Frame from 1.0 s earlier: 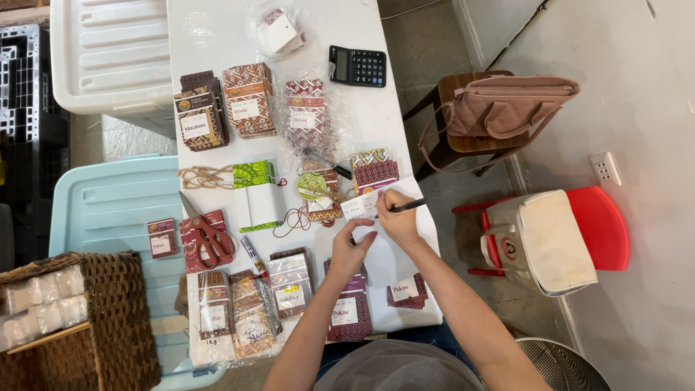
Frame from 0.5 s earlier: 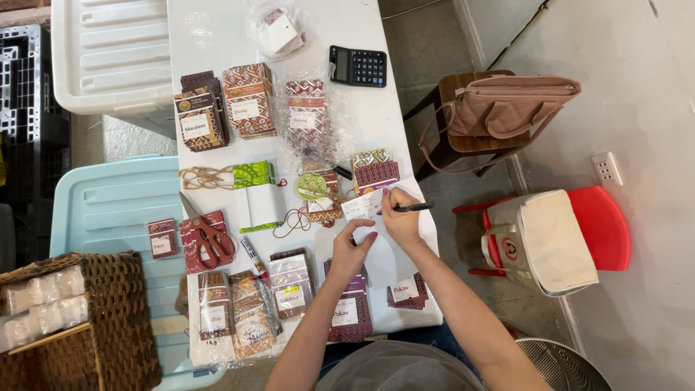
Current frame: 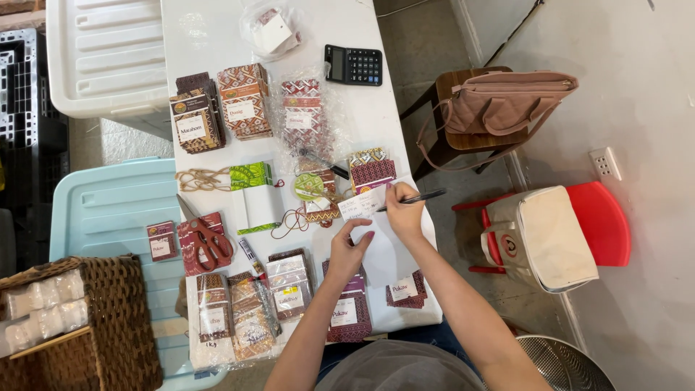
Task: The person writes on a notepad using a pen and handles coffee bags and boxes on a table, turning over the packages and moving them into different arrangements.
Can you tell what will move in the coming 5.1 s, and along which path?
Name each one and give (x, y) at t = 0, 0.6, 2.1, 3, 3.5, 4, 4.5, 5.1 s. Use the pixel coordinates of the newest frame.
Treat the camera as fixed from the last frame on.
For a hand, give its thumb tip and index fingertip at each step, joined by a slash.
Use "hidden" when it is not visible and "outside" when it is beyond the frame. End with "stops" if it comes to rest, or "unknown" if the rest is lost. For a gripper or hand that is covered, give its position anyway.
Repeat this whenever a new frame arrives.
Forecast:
black pen: (413, 200) (399, 207) (400, 208) (404, 207) stops
right hand: (389, 184)/(398, 206) (375, 190)/(387, 212) (379, 189)/(389, 212) (382, 188)/(391, 211) (388, 186)/(397, 209) stops

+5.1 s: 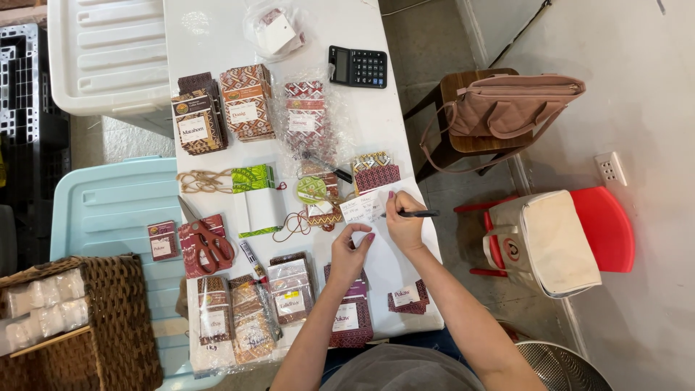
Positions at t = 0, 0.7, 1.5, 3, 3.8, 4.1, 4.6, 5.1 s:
black pen: (413, 214) (448, 209) (415, 213) (450, 210) (454, 241) stops
white paper sheet with handwritten notes: (390, 234) (390, 234) (390, 234) (389, 238) (395, 252) stops
left hand: (371, 236)/(368, 231) (369, 239)/(368, 233) (367, 248)/(371, 235) (368, 250)/(364, 233) (369, 253)/(355, 238) (370, 254)/(357, 240) (366, 253)/(363, 245) (371, 254)/(366, 245)
right hand: (393, 190)/(400, 215) (445, 183)/(429, 189) (382, 196)/(398, 218) (440, 183)/(420, 199) (428, 228)/(435, 222) stops

